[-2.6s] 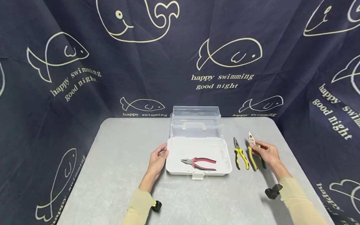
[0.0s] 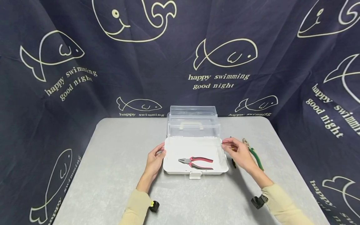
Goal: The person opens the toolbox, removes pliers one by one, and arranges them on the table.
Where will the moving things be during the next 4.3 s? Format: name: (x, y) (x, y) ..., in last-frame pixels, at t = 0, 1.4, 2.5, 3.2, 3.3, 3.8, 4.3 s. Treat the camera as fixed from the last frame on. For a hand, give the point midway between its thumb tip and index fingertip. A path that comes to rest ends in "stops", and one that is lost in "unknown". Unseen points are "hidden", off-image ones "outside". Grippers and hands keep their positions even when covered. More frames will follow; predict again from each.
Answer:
red and black handled pliers: (193, 161) (192, 161) (193, 158) (207, 148) (210, 145) (229, 137) (247, 136)
right hand: (226, 144) (194, 160) (194, 162) (207, 150) (211, 148) (231, 138) (249, 137)

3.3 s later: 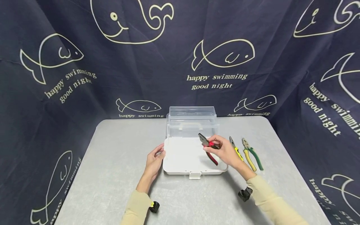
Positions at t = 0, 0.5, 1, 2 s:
red and black handled pliers: (209, 145) (228, 136) (246, 136) (265, 144)
right hand: (210, 148) (230, 138) (248, 136) (266, 143)

